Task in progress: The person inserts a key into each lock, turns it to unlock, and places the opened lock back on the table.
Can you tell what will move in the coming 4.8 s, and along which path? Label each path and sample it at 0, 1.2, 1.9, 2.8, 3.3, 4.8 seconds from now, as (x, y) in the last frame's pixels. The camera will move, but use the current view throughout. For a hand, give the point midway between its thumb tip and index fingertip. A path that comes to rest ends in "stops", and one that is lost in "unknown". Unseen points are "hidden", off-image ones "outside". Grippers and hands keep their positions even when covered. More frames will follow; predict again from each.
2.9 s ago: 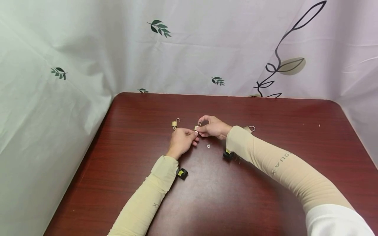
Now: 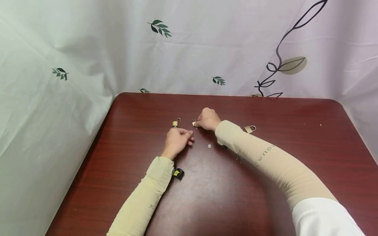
small silver key: (209, 146) (209, 146) (211, 144) (210, 144) (212, 145) (210, 132)
left hand: (190, 134) (204, 138) (208, 147) (206, 146) (206, 147) (207, 134)
right hand: (194, 124) (219, 121) (217, 124) (219, 128) (221, 129) (214, 124)

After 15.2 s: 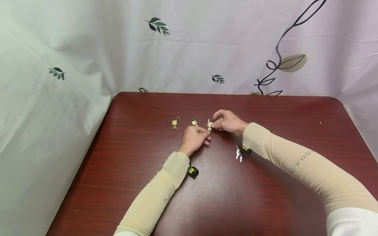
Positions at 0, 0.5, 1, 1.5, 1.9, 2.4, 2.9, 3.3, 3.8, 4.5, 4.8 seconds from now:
left hand: (208, 134) (206, 135) (205, 135) (206, 135) (207, 135) (210, 135) (219, 138) (231, 148) (238, 150) (233, 153) (230, 148)
right hand: (210, 122) (211, 122) (210, 124) (211, 124) (211, 123) (226, 116) (245, 119) (250, 127) (248, 128) (246, 125) (247, 130)

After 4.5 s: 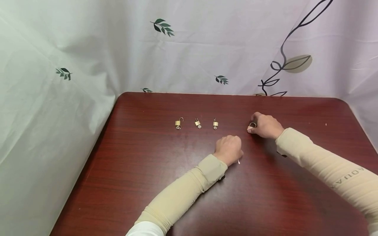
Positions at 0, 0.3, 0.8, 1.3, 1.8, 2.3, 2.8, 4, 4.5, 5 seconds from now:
larger brass padlock: (252, 128) (251, 127) (251, 129) (251, 128) (248, 126) (240, 123) (236, 125) stops
bunch of silver keys: (239, 161) (238, 160) (238, 153) (239, 152) (238, 144) (235, 133) (233, 133) stops
left hand: (236, 153) (234, 149) (237, 148) (235, 152) (233, 146) (234, 134) (231, 133) stops
right hand: (250, 126) (251, 131) (253, 133) (252, 132) (247, 130) (240, 126) (236, 129) stops

